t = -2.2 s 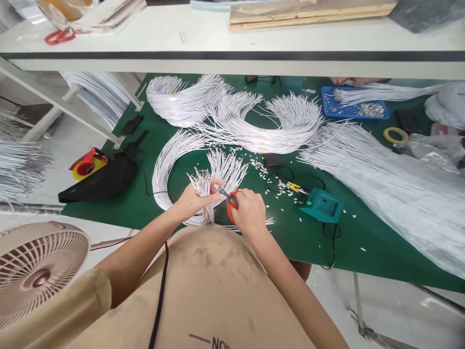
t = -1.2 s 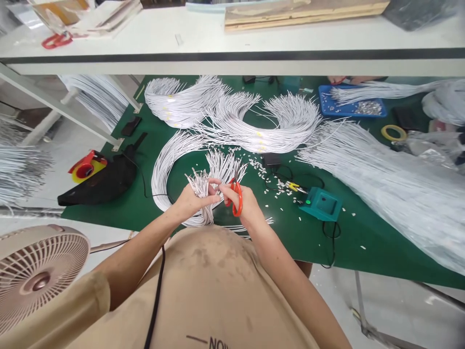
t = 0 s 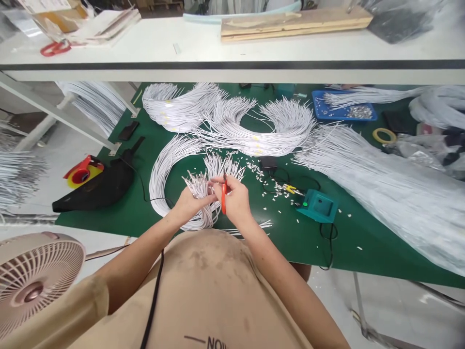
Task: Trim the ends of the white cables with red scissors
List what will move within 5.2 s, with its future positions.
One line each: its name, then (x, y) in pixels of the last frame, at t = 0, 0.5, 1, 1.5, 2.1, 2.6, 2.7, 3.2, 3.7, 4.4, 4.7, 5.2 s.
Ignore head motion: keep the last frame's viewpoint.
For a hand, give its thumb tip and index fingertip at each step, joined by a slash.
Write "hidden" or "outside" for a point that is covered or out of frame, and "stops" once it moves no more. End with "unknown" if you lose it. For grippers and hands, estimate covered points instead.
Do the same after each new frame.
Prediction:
red-handled scissors: (224, 194) (233, 196) (231, 196) (225, 199) (229, 202) (236, 194) (237, 195) (237, 189) (209, 194) (216, 197) (225, 198) (238, 187)
left hand: (217, 196)/(216, 187) (216, 197)/(211, 185) (215, 196)/(210, 186) (215, 195)/(210, 186) (215, 194)/(209, 187) (218, 195)/(211, 189) (217, 194)/(211, 189) (216, 194)/(215, 189) (214, 202)/(214, 188) (211, 202)/(210, 190) (210, 194)/(201, 193) (212, 191)/(202, 191)
right hand: (216, 184)/(209, 182) (219, 185)/(219, 200) (217, 191)/(215, 189) (224, 199)/(229, 203) (221, 200)/(225, 205) (222, 190)/(221, 189) (222, 190)/(220, 190) (229, 179)/(226, 179) (206, 193)/(207, 196) (212, 198)/(213, 198) (218, 193)/(218, 193) (225, 177)/(223, 186)

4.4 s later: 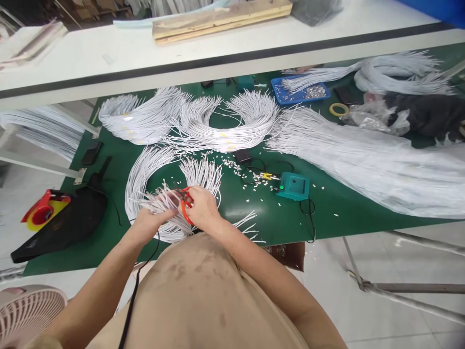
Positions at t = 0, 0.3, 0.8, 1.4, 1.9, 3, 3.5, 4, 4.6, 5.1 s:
red-handled scissors: (186, 202) (197, 200) (203, 187) (200, 196) (196, 199) (195, 202) (202, 194) (200, 193) (195, 187) (189, 191)
looped bundle of white cables: (163, 203) (155, 202) (154, 199) (156, 197) (156, 198) (157, 201) (158, 199) (158, 198) (162, 198) (165, 199)
left hand: (180, 208)/(179, 197) (176, 200)/(168, 202) (176, 197)/(167, 200) (178, 198)/(179, 190) (178, 198)/(178, 195) (177, 198)/(179, 199) (180, 199)/(180, 196) (179, 198)/(180, 193) (181, 199)/(184, 191) (184, 200)/(187, 190)
right hand: (182, 204)/(183, 203) (188, 197)/(189, 197) (187, 180)/(188, 189) (186, 193)/(190, 195) (192, 199)/(201, 201) (191, 202)/(199, 205) (187, 192)/(188, 194) (183, 191)/(181, 192) (186, 178)/(182, 177) (174, 186)/(173, 186)

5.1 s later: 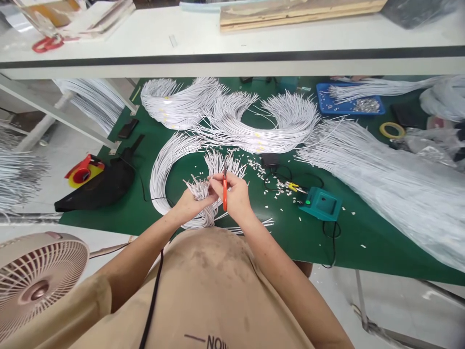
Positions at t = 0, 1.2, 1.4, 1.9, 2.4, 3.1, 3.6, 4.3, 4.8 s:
red-handled scissors: (225, 189) (230, 193) (231, 193) (229, 197) (239, 190) (248, 184) (231, 190) (235, 190) (229, 194)
left hand: (217, 196)/(220, 187) (219, 188)/(218, 184) (219, 189)/(217, 183) (217, 190)/(217, 187) (220, 192)/(218, 186) (217, 192)/(217, 179) (217, 187)/(213, 176) (217, 186)/(216, 183) (217, 187)/(217, 185)
right hand: (213, 181)/(210, 180) (228, 192)/(231, 195) (232, 192)/(234, 195) (227, 196)/(231, 201) (224, 184)/(222, 183) (237, 176)/(234, 176) (223, 184)/(220, 183) (222, 183)/(220, 188) (225, 193)/(232, 198)

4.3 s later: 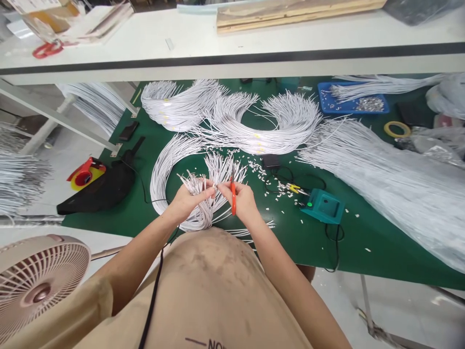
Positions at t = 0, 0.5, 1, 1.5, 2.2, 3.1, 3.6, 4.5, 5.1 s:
right hand: (220, 186)/(218, 191) (224, 196)/(230, 201) (225, 197)/(231, 200) (224, 198)/(229, 204) (220, 188)/(218, 189) (232, 180)/(226, 177) (219, 186)/(215, 187) (225, 195)/(230, 199) (224, 184)/(220, 182)

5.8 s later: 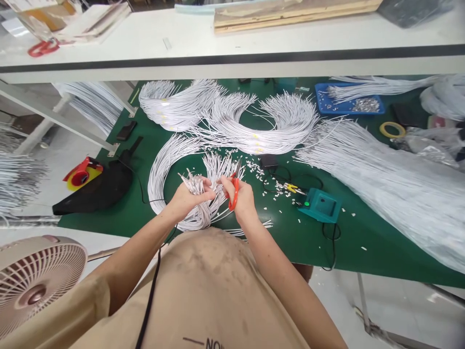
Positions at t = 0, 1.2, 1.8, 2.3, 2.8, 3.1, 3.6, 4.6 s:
red-handled scissors: (235, 190) (231, 190) (226, 193) (224, 195) (232, 189) (233, 190) (240, 184) (224, 188)
right hand: (221, 180)/(217, 183) (216, 181)/(213, 185) (225, 193)/(227, 196) (223, 195)/(226, 197) (221, 184)/(218, 182) (219, 186)/(217, 185) (231, 175)/(229, 174) (222, 190)/(224, 194)

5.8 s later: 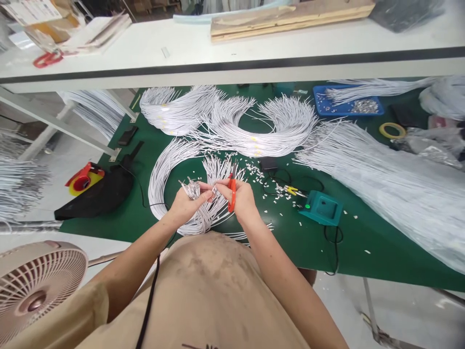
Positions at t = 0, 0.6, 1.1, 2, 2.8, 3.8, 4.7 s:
red-handled scissors: (232, 190) (231, 191) (218, 193) (256, 194) (218, 194) (225, 194) (231, 194)
looped bundle of white cables: (193, 192) (194, 192) (193, 189) (184, 187) (194, 185) (195, 191) (196, 185)
left hand: (213, 192)/(214, 190) (214, 195)/(214, 177) (212, 194)/(208, 184) (196, 188)/(195, 184) (204, 191)/(202, 189) (207, 197)/(196, 196) (213, 188)/(207, 186)
right hand: (218, 184)/(215, 184) (220, 184)/(216, 185) (216, 188)/(214, 189) (252, 186)/(251, 188) (209, 187)/(210, 189) (211, 189)/(208, 192) (220, 186)/(218, 191)

